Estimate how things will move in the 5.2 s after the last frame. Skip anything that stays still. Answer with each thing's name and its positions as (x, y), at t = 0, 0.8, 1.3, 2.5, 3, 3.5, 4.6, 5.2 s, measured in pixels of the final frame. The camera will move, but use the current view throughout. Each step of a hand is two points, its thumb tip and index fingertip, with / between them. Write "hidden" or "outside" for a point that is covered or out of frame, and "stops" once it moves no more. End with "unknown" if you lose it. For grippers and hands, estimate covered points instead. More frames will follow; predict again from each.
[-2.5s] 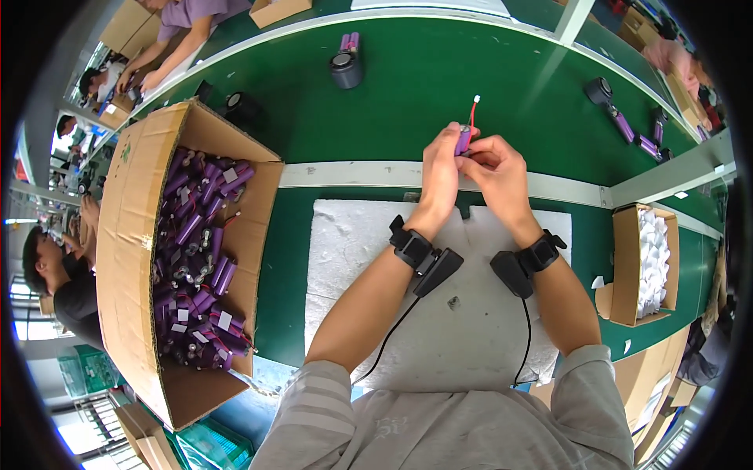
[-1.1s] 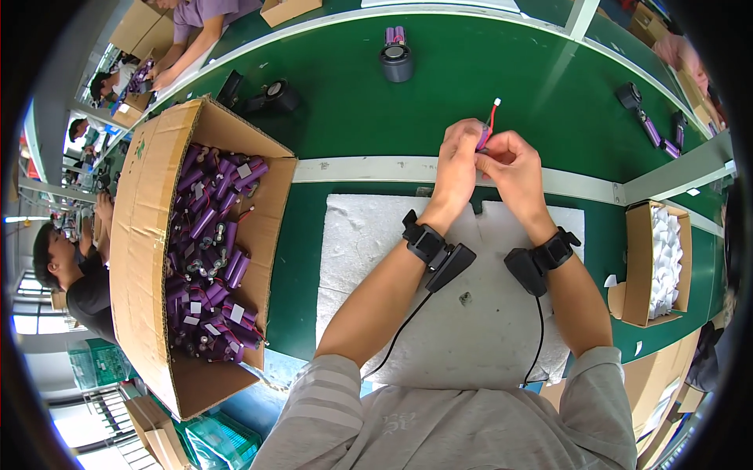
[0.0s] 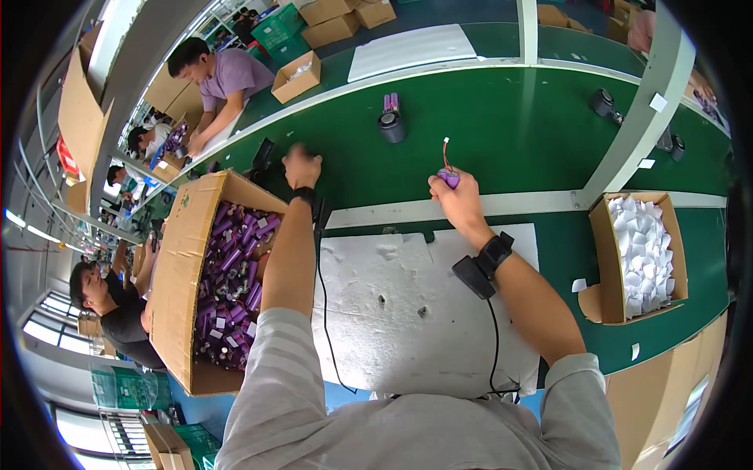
purple battery pack with wire: (448, 179) (490, 249) (497, 264) (477, 283) (474, 293) (471, 300) (479, 283) (488, 277)
black handheld fan body: hidden (422, 281) (409, 270) (403, 282) (407, 283) (412, 280) (402, 282) (406, 282)
left hand: (320, 157)/(300, 145) (434, 251)/(440, 248) (443, 286)/(442, 273) (446, 289)/(448, 277) (435, 285)/(447, 279) (438, 297)/(442, 292) (448, 297)/(454, 267) (450, 293)/(459, 271)
right hand: (431, 177)/(434, 183) (469, 270)/(481, 258) (472, 270)/(484, 264) (459, 282)/(461, 273) (459, 292)/(457, 283) (461, 298)/(455, 288) (462, 280)/(464, 268) (467, 276)/(472, 271)

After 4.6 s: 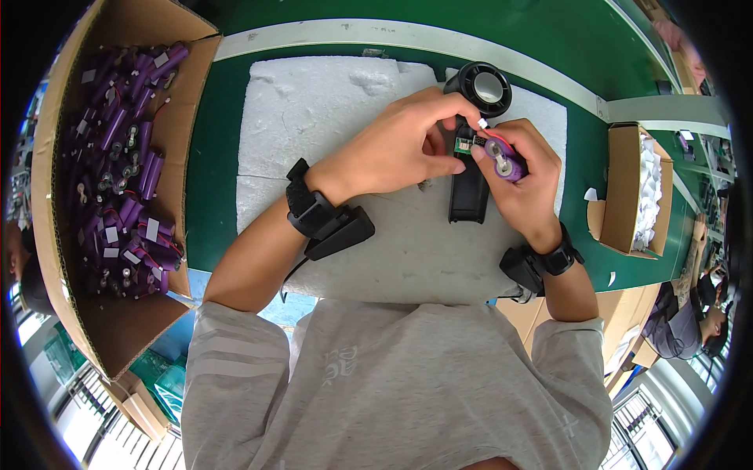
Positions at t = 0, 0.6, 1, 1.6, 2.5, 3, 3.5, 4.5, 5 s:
purple battery pack with wire: (505, 160) (514, 156) (501, 162) (503, 174) (502, 167) (516, 148) (518, 169) (504, 172) (497, 174)
black handheld fan body: (473, 143) (473, 145) (471, 143) (472, 145) (471, 145) (474, 146) (464, 130) stops
left hand: (454, 168)/(472, 130) (458, 163)/(474, 136) (452, 164)/(472, 135) (455, 167)/(466, 141) (462, 159)/(468, 137) (464, 155)/(487, 148) (451, 150)/(474, 132) (448, 146)/(473, 120) (449, 147)/(472, 121)
right hand: (477, 150)/(486, 135) (483, 145)/(491, 141) (474, 151)/(486, 144) (473, 162)/(487, 144) (478, 157)/(486, 141) (490, 144)/(496, 130) (516, 125)/(496, 129) (474, 163)/(479, 164) (476, 160)/(476, 157)

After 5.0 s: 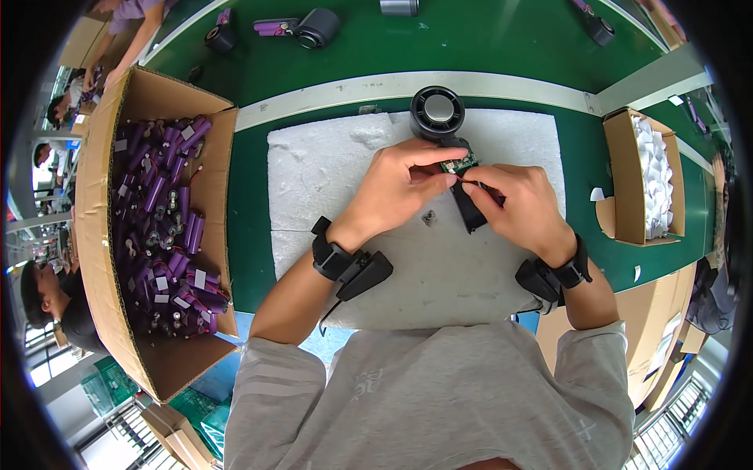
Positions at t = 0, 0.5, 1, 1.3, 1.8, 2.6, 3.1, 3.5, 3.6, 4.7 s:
purple battery pack with wire: (495, 196) (501, 194) (497, 197) (495, 188) (495, 182) (504, 211) (493, 200) (491, 200) (484, 205) (452, 193)
black handheld fan body: (455, 159) (455, 158) (455, 159) (457, 166) (457, 167) (454, 159) (444, 151) (442, 152) (441, 152) (440, 146)
left hand: (448, 180)/(463, 153) (448, 180)/(465, 152) (447, 179)/(464, 153) (449, 184)/(465, 157) (448, 193)/(469, 170) (441, 179)/(462, 155) (434, 171)/(450, 144) (445, 174)/(453, 146) (446, 171)/(452, 145) (424, 167)/(455, 144)
right hand: (474, 187)/(474, 185) (474, 184)/(474, 182) (471, 184)/(474, 183) (469, 180)/(475, 161) (470, 187)/(472, 155) (484, 214)/(472, 162) (509, 248)/(460, 168) (514, 242)/(467, 159) (505, 249)/(467, 161) (475, 226)/(459, 192)

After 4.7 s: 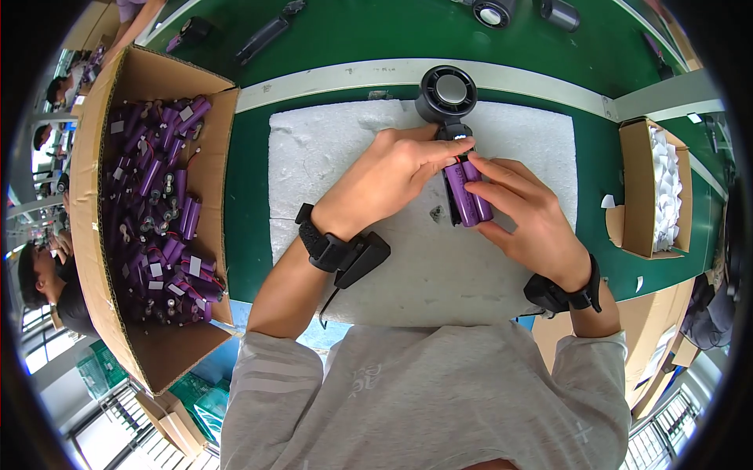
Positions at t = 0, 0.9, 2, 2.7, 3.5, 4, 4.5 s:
purple battery pack with wire: (467, 193) (461, 187) (473, 211) outside stops
black handheld fan body: (456, 141) (452, 139) (467, 160) outside stops
black handheld fan body: (558, 12) (558, 12) (558, 12) (558, 12) outside (464, 187) (466, 180)
left hand: (435, 160)/(469, 138) (462, 189)/(472, 147) (470, 202)/(484, 159) (453, 147)/(455, 117) (456, 116)/(457, 105) (187, 101)/(164, 124) (165, 104)/(173, 93)
right hand: (484, 224)/(470, 189) (482, 223)/(489, 202) (484, 204)/(484, 185) outside outside (500, 198)/(493, 197) (508, 179)/(511, 162)

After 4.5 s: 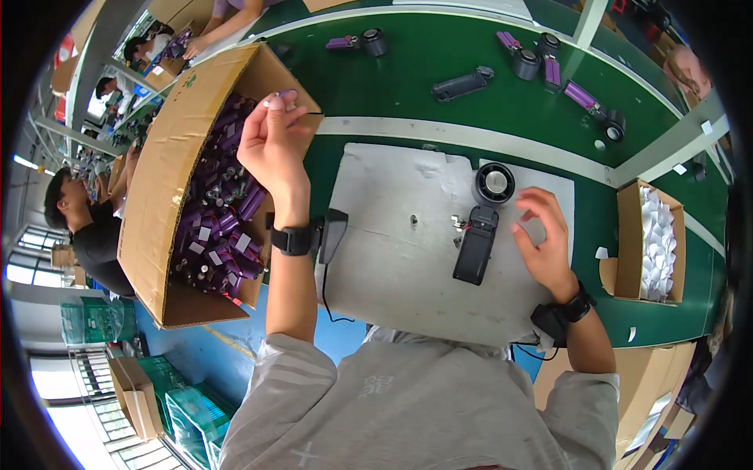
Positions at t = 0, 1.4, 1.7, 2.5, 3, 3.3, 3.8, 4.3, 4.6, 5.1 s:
black handheld fan body: (484, 220) (503, 218) (500, 218) (500, 214) (501, 218) stops
purple battery pack with wire: (280, 101) (515, 249) (526, 246) (534, 234) (534, 237) (531, 238) (529, 238) (524, 250) (527, 245) (522, 250)
left hand: (278, 101)/(283, 96) (480, 240)/(486, 225) (471, 227)/(487, 224) (485, 239)/(481, 226) (487, 236)/(475, 225) (489, 232)/(477, 226) (489, 219)/(489, 224) (484, 233)/(491, 226) (486, 235)/(499, 220) (481, 236)/(496, 213)
right hand: (516, 224)/(519, 208) (499, 245)/(508, 236) (501, 242)/(509, 223) (511, 221)/(515, 215) (509, 226)/(513, 220) (508, 225)/(511, 219) (504, 230)/(509, 224) (497, 236)/(499, 232) stops

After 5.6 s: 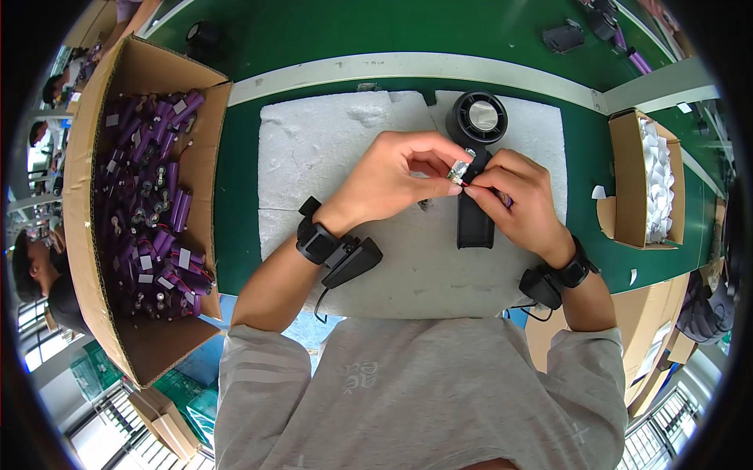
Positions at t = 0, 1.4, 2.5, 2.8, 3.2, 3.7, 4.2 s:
purple battery pack with wire: (507, 200) (513, 183) (522, 180) (520, 182) stops
left hand: (454, 191)/(467, 162) (459, 180)/(474, 160) (471, 192)/(474, 157) (468, 193)/(470, 160) (465, 191)/(469, 158) (466, 186)/(470, 154) (464, 181)/(472, 153)
right hand: (472, 188)/(479, 183) (478, 178)/(485, 151) (492, 177)/(496, 163) (490, 182)/(492, 167) (486, 179)/(490, 162) stops

